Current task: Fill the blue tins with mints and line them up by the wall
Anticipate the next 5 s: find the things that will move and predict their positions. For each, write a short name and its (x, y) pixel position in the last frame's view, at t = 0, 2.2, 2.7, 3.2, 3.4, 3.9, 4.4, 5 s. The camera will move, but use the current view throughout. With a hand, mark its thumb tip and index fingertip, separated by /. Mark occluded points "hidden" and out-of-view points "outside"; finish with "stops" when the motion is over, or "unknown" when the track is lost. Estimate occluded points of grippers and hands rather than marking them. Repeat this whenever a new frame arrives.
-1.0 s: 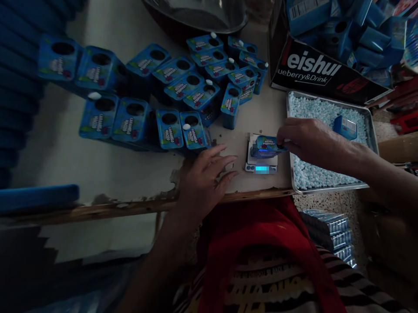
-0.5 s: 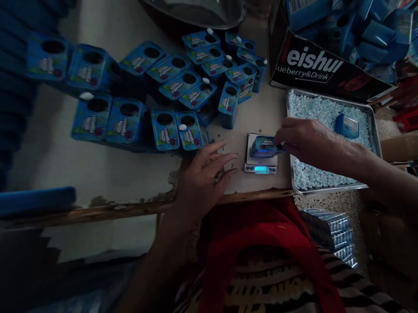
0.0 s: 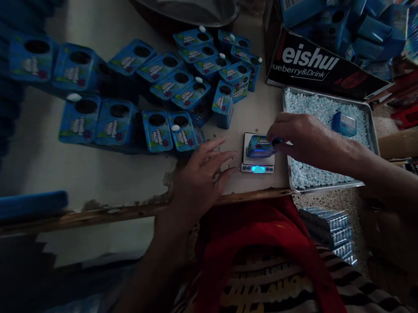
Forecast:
left hand: (231, 164)/(236, 154) (220, 173)/(226, 163) (237, 167)/(237, 150) (241, 160)/(245, 141) (233, 163)/(236, 147) (235, 168)/(239, 151) (233, 161)/(235, 144) (228, 163)/(228, 147)

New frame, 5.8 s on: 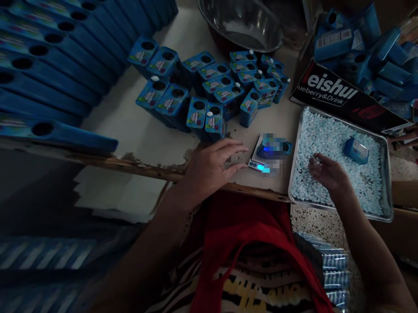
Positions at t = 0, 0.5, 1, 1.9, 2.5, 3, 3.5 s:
blue mint tin: (249, 106) (249, 106) (249, 106) (249, 106) (249, 106) (249, 101) (259, 110)
left hand: (245, 161)/(248, 150) (243, 159)/(244, 145) (240, 158)/(243, 144) (243, 158)/(247, 142) (256, 157)/(264, 139) (260, 149)/(274, 126) (274, 156)/(285, 141)
right hand: (315, 155)/(316, 157) (292, 137)/(293, 140) (285, 144)/(285, 143) (282, 138)/(286, 146) (291, 131)/(287, 132) (264, 100)/(257, 93) (267, 108)/(267, 111)

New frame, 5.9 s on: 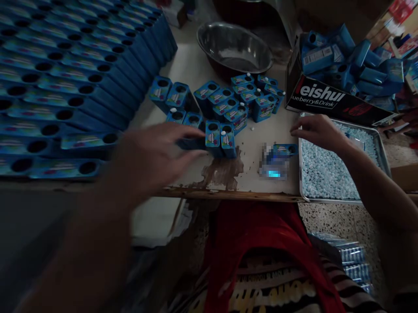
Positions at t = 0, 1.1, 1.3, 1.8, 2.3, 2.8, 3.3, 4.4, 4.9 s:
blue mint tin: (283, 153) (313, 153) (294, 146) (281, 153) (282, 153) (276, 152) (276, 152) (280, 155) (284, 153)
left hand: (218, 153)/(219, 137) (303, 144)/(309, 144) (294, 153)/(285, 142) (284, 162)/(273, 147) (276, 157)/(271, 134) (275, 164)/(267, 140) (278, 160)/(269, 149) (281, 161)/(270, 148) (270, 168)/(261, 146)
right hand: (288, 134)/(290, 134) (315, 145)/(305, 148) (316, 148)/(313, 149) (330, 136)/(321, 141) (319, 140)/(319, 142) (329, 130)/(317, 136) (315, 130)/(301, 144) (310, 145)/(309, 141) (296, 152)/(287, 134)

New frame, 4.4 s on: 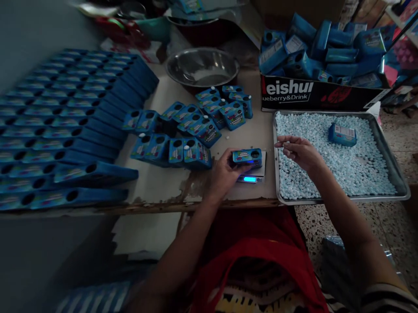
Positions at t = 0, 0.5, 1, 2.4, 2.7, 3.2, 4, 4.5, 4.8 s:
blue mint tin: (247, 158) (245, 157) (245, 157) (65, 138) (81, 165) (87, 175) (92, 162) stops
blue mint tin: (193, 152) (193, 152) (193, 152) (200, 151) (227, 143) (245, 157) (245, 154) (245, 155) (256, 153)
handful of mints: hidden hidden hidden hidden hidden hidden (317, 155) (315, 139) (295, 130)
left hand: (252, 165)/(240, 152) (236, 174)/(227, 153) (223, 175)/(217, 163) (102, 138)/(91, 121) (89, 169)/(111, 152) (108, 170)/(102, 167) (205, 169)/(204, 159) (244, 168)/(231, 145) (257, 159)/(256, 147)
right hand: (278, 143)/(277, 138) (257, 153)/(243, 136) (292, 146)/(293, 138) (209, 146)/(207, 147) (236, 145)/(241, 146) (257, 158)/(262, 152) (307, 146)/(311, 152) (312, 122)/(300, 138) (299, 106)/(288, 130)

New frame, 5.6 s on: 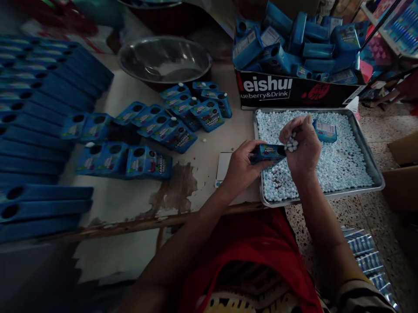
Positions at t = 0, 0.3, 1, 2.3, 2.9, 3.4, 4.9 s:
blue mint tin: (270, 153) (269, 152) (269, 157) (225, 161) (224, 161) (224, 161) (94, 135)
handful of mints: (291, 144) (280, 149) hidden hidden hidden hidden hidden
left hand: (271, 162)/(268, 146) (270, 161)/(268, 146) (274, 168)/(264, 154) (228, 168)/(220, 154) (177, 166)/(167, 164) (187, 170)/(181, 164) (124, 144)/(87, 116)
right hand: (297, 105)/(281, 123) (305, 105)/(283, 125) (277, 173)/(280, 167) (313, 135)/(318, 149) (266, 147)/(268, 149) (221, 152)/(242, 148) (222, 137)/(226, 140)

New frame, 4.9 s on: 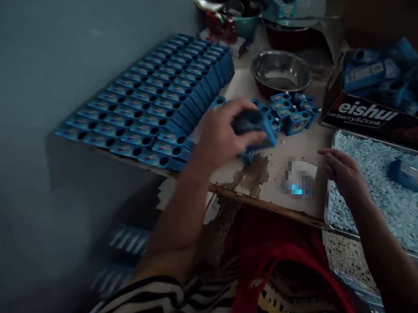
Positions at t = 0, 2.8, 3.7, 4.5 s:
blue mint tin: (257, 127) (274, 150) stops
blue mint tin: (249, 154) (249, 154) (304, 171) (303, 171)
left hand: (262, 136)/(258, 113) (277, 154)/(277, 142) (304, 177)/(302, 161) (304, 181)/(301, 160)
right hand: (324, 152)/(317, 154) (381, 182)/(383, 188) (327, 142)/(320, 147) (341, 185)/(345, 168)

